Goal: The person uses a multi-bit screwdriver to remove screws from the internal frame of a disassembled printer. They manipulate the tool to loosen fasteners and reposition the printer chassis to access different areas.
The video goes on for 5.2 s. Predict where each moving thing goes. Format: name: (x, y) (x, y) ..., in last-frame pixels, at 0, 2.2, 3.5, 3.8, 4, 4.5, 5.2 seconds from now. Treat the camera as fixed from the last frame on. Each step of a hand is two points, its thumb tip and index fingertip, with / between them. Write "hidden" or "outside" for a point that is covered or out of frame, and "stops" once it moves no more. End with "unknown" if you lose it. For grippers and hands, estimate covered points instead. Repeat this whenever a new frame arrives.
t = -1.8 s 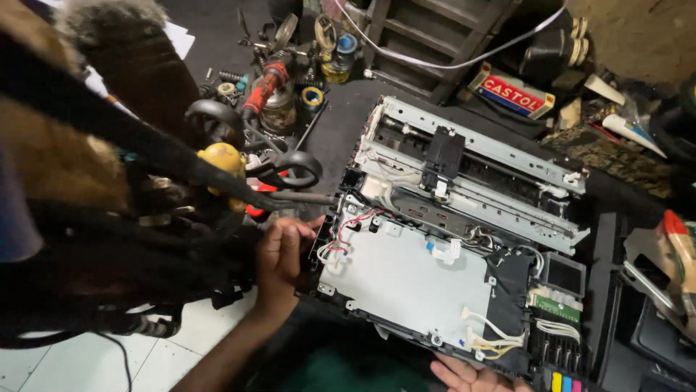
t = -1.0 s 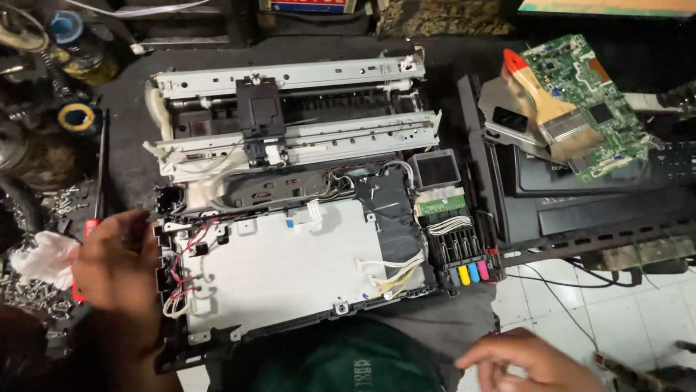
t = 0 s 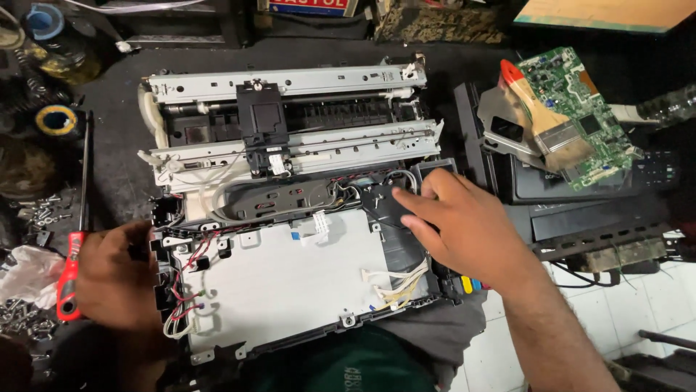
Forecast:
black and red multi-bit screwdriver: hidden (488, 251) (537, 265) (543, 274) (541, 294) (575, 372) (573, 373)
left hand: (146, 231)/(138, 222) (113, 238)/(109, 214) unknown
right hand: (409, 222)/(397, 196) (481, 285)/(495, 237) (550, 292)/(534, 256) (550, 304)/(541, 263) (549, 325)/(544, 279) outside/(582, 330) outside/(556, 340)

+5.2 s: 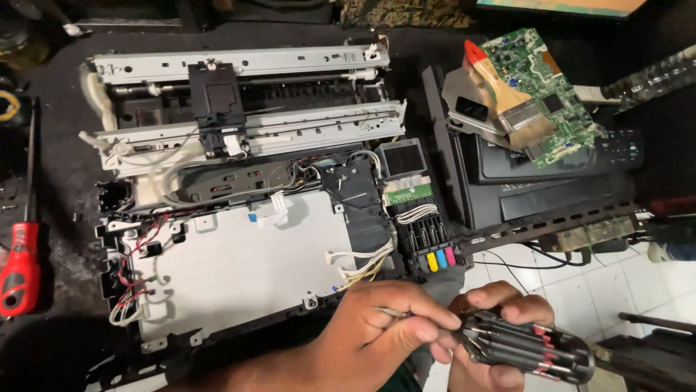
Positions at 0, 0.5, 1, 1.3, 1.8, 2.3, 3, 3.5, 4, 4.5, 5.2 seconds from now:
black and red multi-bit screwdriver: (513, 343) (518, 242) (454, 187) (445, 185) (453, 190) (445, 190) (440, 190) (442, 197) (449, 203) (467, 241) (421, 269)
left hand: (434, 324)/(455, 322) (276, 373)/(287, 364) (261, 391)/(270, 368) (256, 377)/(273, 353) (269, 359)/(271, 343) (269, 356)/(272, 343) (241, 350)/(265, 342) (242, 349)/(265, 340) (240, 353)/(269, 340) (305, 328)/(301, 265) (321, 309)/(329, 232)
right hand: (510, 372)/(508, 316) (491, 246)/(507, 216) (409, 189)/(433, 163) (401, 184)/(423, 160) (405, 193)/(428, 168) (400, 193)/(419, 168) (395, 192)/(417, 166) (394, 197)/(415, 172) (401, 208)/(422, 176) (496, 252)/(448, 225) (435, 296)/(399, 246)

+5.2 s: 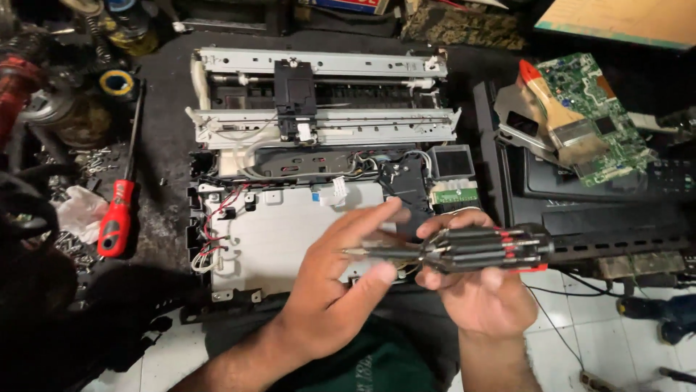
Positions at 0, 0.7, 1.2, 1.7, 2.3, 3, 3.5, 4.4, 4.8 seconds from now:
black and red multi-bit screwdriver: (473, 249) (455, 255) (441, 254) (438, 258) (416, 255) (507, 342) (509, 299) (460, 272) (455, 269)
left hand: (389, 264)/(396, 204) (395, 262)/(404, 248) (406, 276)/(400, 220) (398, 263)/(396, 219) (395, 277)/(388, 229) (525, 384)/(541, 329) (493, 325)/(497, 230) (479, 289)/(487, 213) (471, 295)/(481, 255)
right hand: (486, 273)/(452, 229) (482, 282)/(460, 228) (454, 282)/(458, 231) (450, 288)/(467, 242) (452, 266)/(459, 258) outside/(625, 360) (616, 337)/(615, 320) (551, 327)/(570, 305) (576, 282)/(582, 273)

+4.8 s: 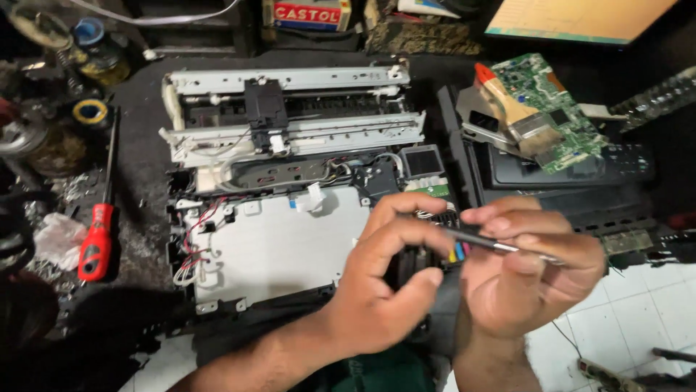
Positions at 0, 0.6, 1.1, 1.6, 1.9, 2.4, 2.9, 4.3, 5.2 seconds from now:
black and red multi-bit screwdriver: (419, 253) (435, 259) (440, 250) (520, 270) (523, 256) (531, 257) (569, 281) (554, 256) (549, 258)
left hand: (435, 275)/(440, 236) (438, 238)/(458, 253) (414, 209)/(428, 215) (450, 252)/(471, 244) (414, 233)/(430, 230) (424, 244)/(436, 239) (362, 265)/(361, 242) (392, 230)/(389, 226) (396, 243)/(395, 208)
right hand: (523, 251)/(531, 245) (499, 312)/(464, 210) (483, 292)/(443, 215) (530, 298)/(481, 238) (519, 278)/(499, 222) (583, 269)/(533, 242) (624, 307)/(617, 293) (546, 261)/(534, 244) (540, 266)/(521, 243)

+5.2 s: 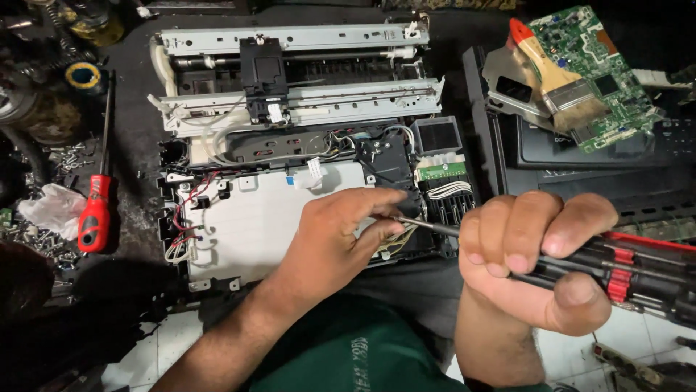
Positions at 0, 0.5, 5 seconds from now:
black and red multi-bit screwdriver: (587, 268) (593, 284) (498, 245)
left hand: (404, 233)/(404, 194) (408, 248)/(405, 236) (184, 304)/(158, 274)
right hand: (576, 284)/(554, 253) (602, 319)/(572, 280) (460, 246)/(464, 229)

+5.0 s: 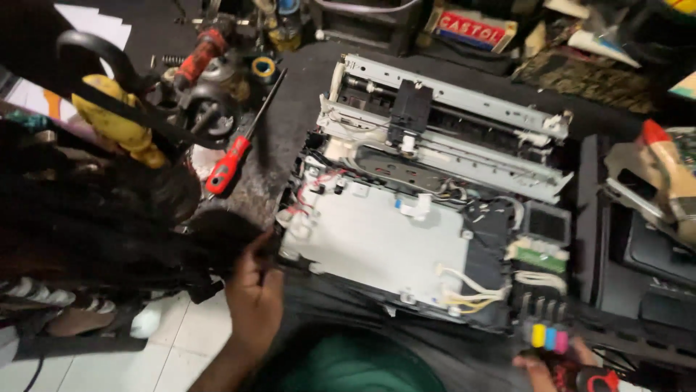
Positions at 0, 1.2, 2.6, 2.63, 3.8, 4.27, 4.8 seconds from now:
disassembled printer chassis: (413, 196) (481, 191) (434, 193) (436, 190) (442, 183) (533, 188) (523, 193)
black and red multi-bit screwdriver: (582, 377) outside (605, 318) (607, 325) (629, 387) (646, 381) outside
left hand: (276, 270)/(269, 235) (343, 269)/(357, 276) (313, 231)/(304, 249) (312, 230)/(304, 246) (261, 212)/(260, 205) unknown
right hand: (534, 355)/(545, 340) outside/(463, 377) (577, 328)/(594, 307) (578, 331)/(594, 308) (593, 390)/(588, 321) outside/(578, 319) outside

